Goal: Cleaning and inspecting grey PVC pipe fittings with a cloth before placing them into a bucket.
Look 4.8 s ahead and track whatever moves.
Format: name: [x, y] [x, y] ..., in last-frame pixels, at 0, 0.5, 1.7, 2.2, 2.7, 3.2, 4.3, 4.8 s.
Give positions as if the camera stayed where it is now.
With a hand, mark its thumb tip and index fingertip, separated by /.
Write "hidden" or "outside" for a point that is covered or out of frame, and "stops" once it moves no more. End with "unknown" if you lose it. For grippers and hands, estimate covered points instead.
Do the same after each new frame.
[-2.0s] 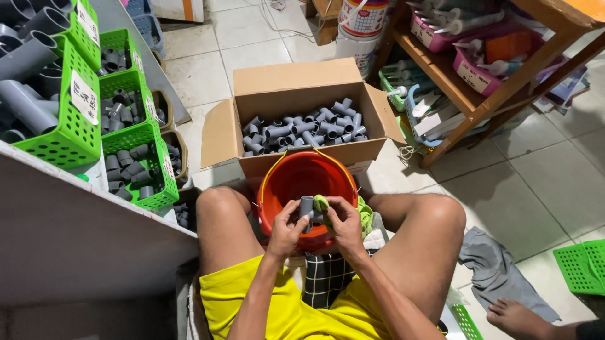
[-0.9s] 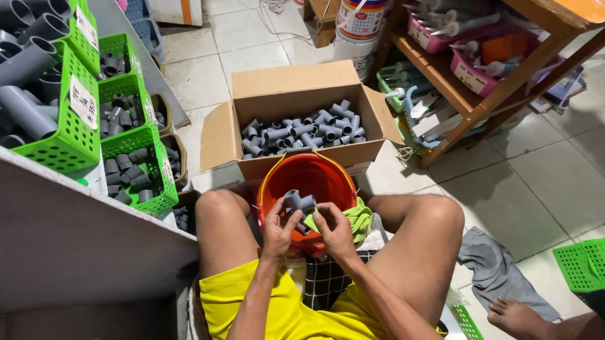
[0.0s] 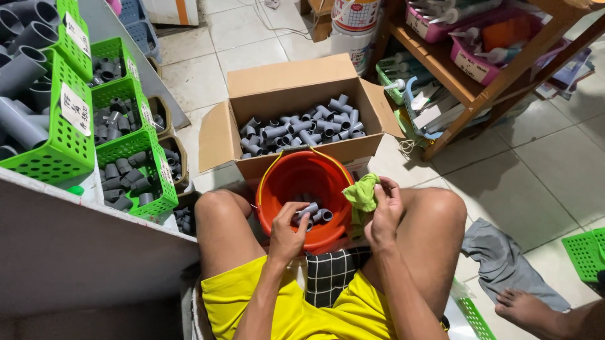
lime green cloth: [361, 195] [352, 197] [332, 208] [375, 178] [375, 211] [370, 208] [335, 183] [333, 184]
grey PVC tee fitting: hidden hidden hidden [264, 153] [267, 146] [267, 144] [289, 184] [301, 183]
left hand: [308, 215]/[311, 204] [273, 145]/[268, 131] [263, 135]/[262, 129] [266, 166]/[256, 141] [269, 162]/[255, 138] [269, 159]/[258, 136] [301, 202]/[294, 186] [311, 201]/[288, 177]
right hand: [378, 185]/[383, 178] [363, 188]/[366, 180] [324, 200]/[321, 198] [406, 154]/[404, 150] [367, 195]/[369, 191] [360, 186]/[359, 181] [304, 194]/[297, 188] [325, 195]/[319, 180]

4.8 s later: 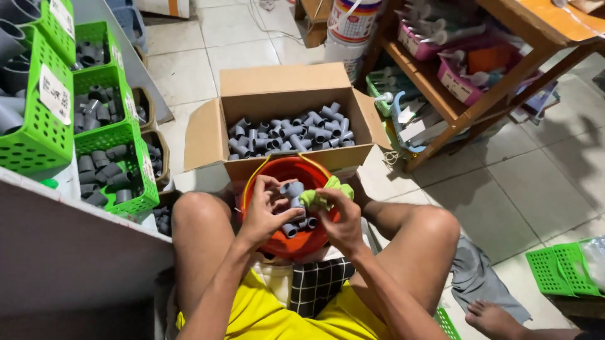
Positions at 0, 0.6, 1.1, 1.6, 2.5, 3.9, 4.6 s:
lime green cloth: [326, 195] [365, 186] [354, 227] [352, 226] [349, 227] [357, 228] [350, 231]
grey PVC tee fitting: [294, 193] [312, 203] [295, 201] [295, 204] [293, 202] [298, 208] [289, 207]
left hand: [303, 212]/[281, 186] [321, 219]/[313, 182] [304, 208]/[292, 183] [301, 215]/[293, 192] [298, 215]/[289, 190] [304, 221]/[295, 195] [294, 219]/[282, 197]
right hand: [317, 207]/[313, 191] [407, 160]/[411, 156] [311, 205]/[306, 196] [312, 208]/[310, 195] [305, 218]/[301, 203] [311, 207]/[294, 196] [305, 213]/[301, 205]

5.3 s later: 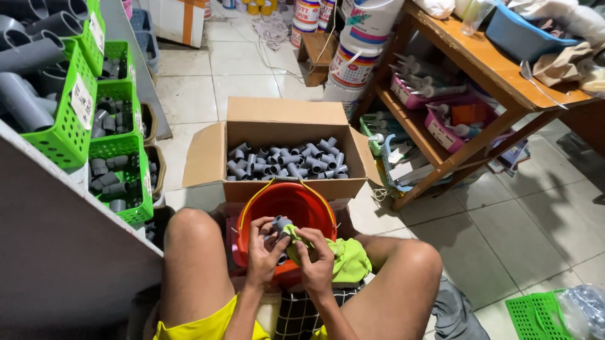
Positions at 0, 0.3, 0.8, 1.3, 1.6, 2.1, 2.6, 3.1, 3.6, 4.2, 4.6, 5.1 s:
grey PVC tee fitting: [282, 228] [288, 231] [288, 230] [298, 239] [289, 236] [294, 237] [287, 231] [284, 229] [292, 234] [279, 227] [279, 228] [285, 232]
left hand: [287, 239]/[273, 221] [295, 242]/[282, 220] [292, 241]/[288, 220] [303, 252]/[300, 225] [296, 248]/[283, 227] [299, 248]/[286, 227] [293, 244]/[280, 221] [289, 242]/[275, 222] [300, 247]/[283, 220] [285, 240]/[274, 227] [286, 240]/[276, 229] [291, 241]/[287, 227]
right hand: [297, 241]/[294, 231] [301, 239]/[298, 229] [305, 246]/[294, 231] [308, 234]/[305, 224] [300, 238]/[300, 226] [307, 233]/[306, 224] [303, 242]/[302, 233] [297, 247]/[299, 238] [304, 242]/[305, 231] [298, 252]/[293, 238] [299, 250]/[294, 237] [298, 242]/[296, 235]

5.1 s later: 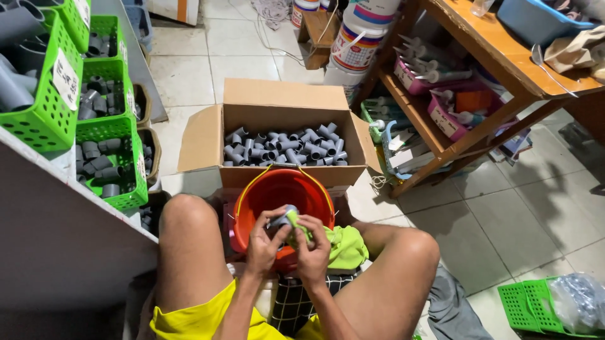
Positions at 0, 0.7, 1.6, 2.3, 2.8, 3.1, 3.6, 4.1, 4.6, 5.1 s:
lime green cloth: [343, 246] [341, 244] [338, 247] [344, 246] [335, 241] [336, 243] [327, 238] [329, 235] stops
left hand: [288, 228]/[285, 214] [284, 223]/[278, 214] [293, 229]/[268, 204] [298, 236]/[282, 213] [280, 225]/[277, 220] [283, 224]/[281, 213] [283, 153]/[273, 150] [289, 147]/[274, 148] [271, 151]/[271, 150] [266, 160]/[262, 152]
right hand: [296, 229]/[294, 222] [295, 234]/[294, 221] [286, 237]/[287, 231] [303, 229]/[305, 225] [309, 225]/[306, 219] [311, 223]/[308, 219] [325, 222]/[323, 218] [322, 221]/[319, 217] stops

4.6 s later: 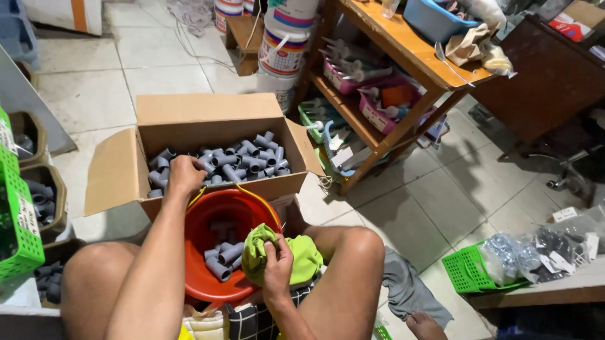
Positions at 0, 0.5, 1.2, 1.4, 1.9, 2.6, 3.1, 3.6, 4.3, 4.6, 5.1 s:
lime green cloth: [281, 256] [284, 255] [284, 266] [269, 267] [267, 265] [277, 268] [276, 268] [277, 268] [274, 264] stops
grey PVC tee fitting: [202, 167] [201, 177] [223, 245] [209, 238] [206, 240] [228, 249] [215, 248] [226, 249] [221, 252] [219, 250] [217, 246]
left hand: [204, 172]/[205, 171] [197, 186]/[190, 177] [230, 268]/[212, 227] [213, 257]/[198, 227] [214, 257]/[201, 231] [233, 260]/[221, 236] [224, 258]/[210, 234] [231, 254]/[223, 233] [216, 248]/[220, 232] [209, 252]/[209, 237] [208, 257]/[204, 240]
right hand: [267, 241]/[261, 240] [266, 240]/[263, 237] [234, 269]/[231, 238] [205, 292]/[204, 255] [207, 302]/[209, 248] [223, 277]/[239, 226] [213, 287]/[229, 232] [228, 282]/[234, 233] [215, 287]/[227, 241] [207, 305]/[209, 259] [208, 302]/[209, 259]

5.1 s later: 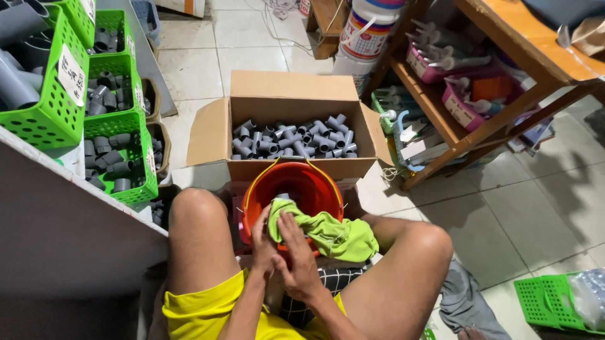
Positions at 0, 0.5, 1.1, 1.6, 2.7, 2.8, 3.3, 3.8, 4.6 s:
lime green cloth: [333, 233] [338, 236] [349, 233] [351, 239] stops
grey PVC tee fitting: [282, 211] [280, 207] [287, 223] [286, 211] [284, 213] [284, 214] [290, 213] [286, 210] [291, 215]
left hand: [273, 219]/[271, 205] [276, 212]/[275, 198] [289, 222]/[289, 207] [287, 217]/[278, 198] [295, 221]/[275, 200] [295, 221]/[274, 203] [303, 222]/[285, 197] [292, 222]/[283, 202] [282, 220]/[287, 210]
right hand: [273, 254]/[277, 218] [286, 241]/[289, 210] [291, 233]/[301, 201] [305, 227]/[298, 208] [297, 232]/[298, 214] [298, 231]/[300, 213] [301, 231]/[302, 205] [301, 230]/[300, 203] [312, 226]/[305, 217]

